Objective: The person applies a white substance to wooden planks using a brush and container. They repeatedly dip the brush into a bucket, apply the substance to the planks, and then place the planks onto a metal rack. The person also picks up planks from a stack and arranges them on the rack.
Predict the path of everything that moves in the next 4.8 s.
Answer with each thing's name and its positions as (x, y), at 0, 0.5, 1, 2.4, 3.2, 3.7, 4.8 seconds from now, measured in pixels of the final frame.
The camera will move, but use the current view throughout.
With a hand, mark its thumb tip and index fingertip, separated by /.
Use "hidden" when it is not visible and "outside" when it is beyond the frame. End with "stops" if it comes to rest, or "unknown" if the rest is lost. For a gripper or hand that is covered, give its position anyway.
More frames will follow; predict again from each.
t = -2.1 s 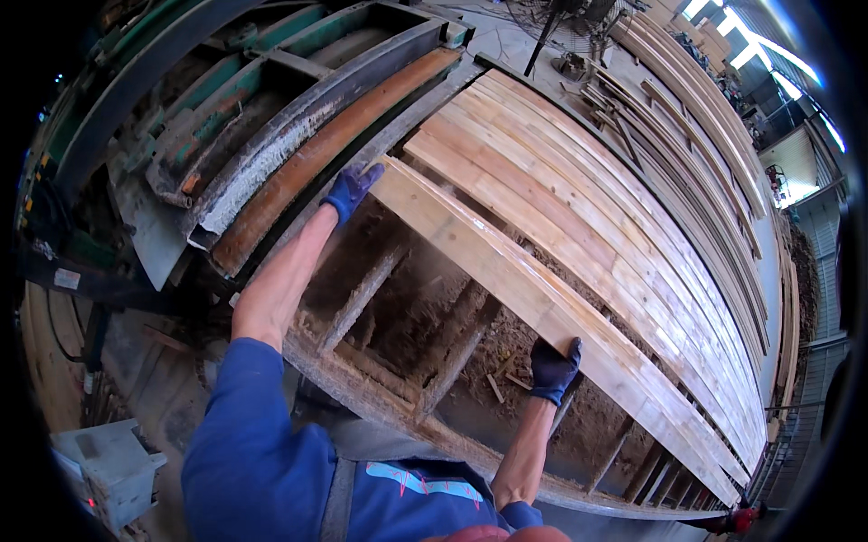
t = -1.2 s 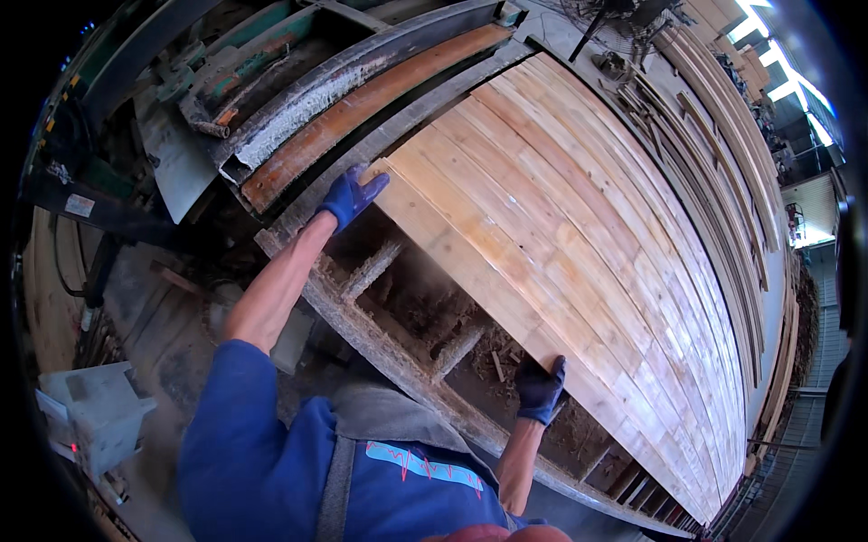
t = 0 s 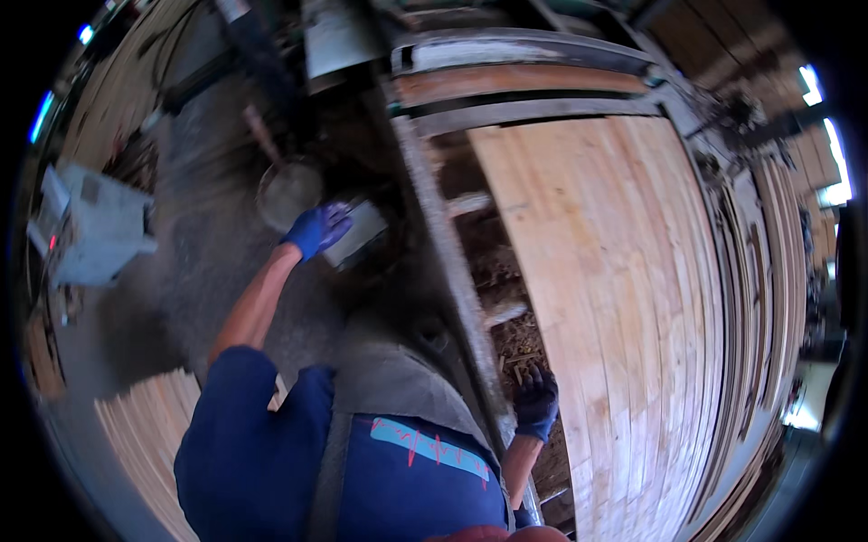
long wooden plank: (540, 305) (556, 284) (541, 239) (527, 260) stops
metal putty knife: hidden (296, 225) (254, 256) (400, 131) (636, 165) (627, 126) (622, 150)
left hand: (344, 224)/(344, 213) (323, 262)/(324, 258) (294, 279)/(295, 279) (400, 203)/(407, 189) (453, 157)/(454, 148) stops
right hand: (550, 372)/(542, 366) (525, 256)/(545, 235) (522, 260)/(548, 238) (433, 215)/(441, 199) (646, 183)/(640, 181) (636, 142)/(632, 141) (636, 170)/(630, 166)

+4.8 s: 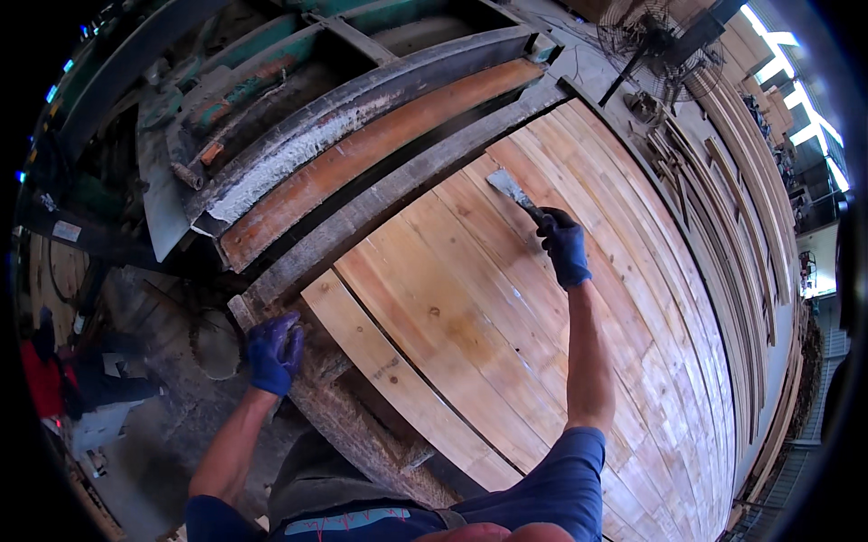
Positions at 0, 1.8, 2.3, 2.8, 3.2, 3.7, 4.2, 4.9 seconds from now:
metal putty knife: (518, 196) (297, 407) (310, 408) (231, 398) (253, 357) (301, 406) (301, 406) hidden
left hand: (298, 331)/(296, 318) (331, 420)/(344, 418) (316, 440)/(337, 440) (256, 410)/(261, 408) (260, 364)/(258, 364) (239, 376)/(240, 378) outside unknown
right hand: (545, 216)/(538, 211) (307, 425)/(301, 411) (317, 446)/(312, 427) (271, 462)/(264, 447) (351, 448)/(356, 435) (339, 442)/(359, 431) (385, 539)/(389, 531) outside

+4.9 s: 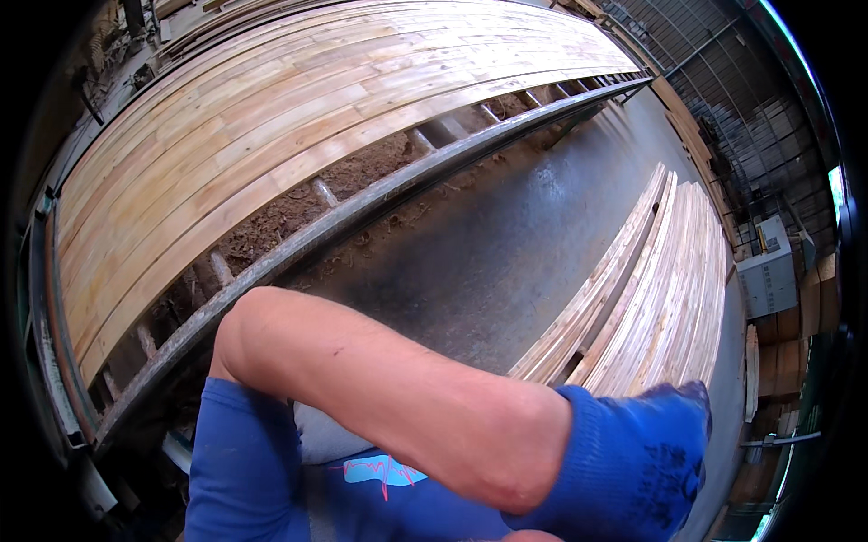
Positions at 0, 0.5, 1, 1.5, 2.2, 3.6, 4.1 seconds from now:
left hand: (627, 492)/(650, 474) (641, 393)/(657, 380) (670, 286)/(676, 284) (690, 203)/(693, 207) (593, 96)/(586, 91) (534, 104)/(531, 102) (531, 107)/(525, 105)
right hand: (481, 410)/(480, 415) (490, 378)/(486, 383) (520, 342)/(514, 348) (557, 269)/(553, 274) (600, 156)/(597, 158) (546, 55)/(543, 52) (615, 134)/(615, 134)

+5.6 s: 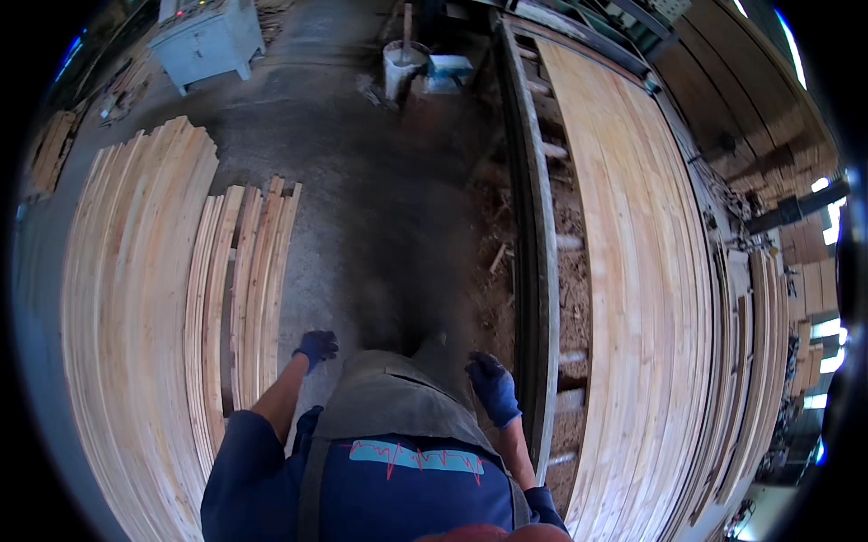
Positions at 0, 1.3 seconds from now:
left hand: (331, 338)/(338, 342) (357, 125)/(361, 132)
right hand: (474, 365)/(475, 359) (448, 139)/(449, 142)

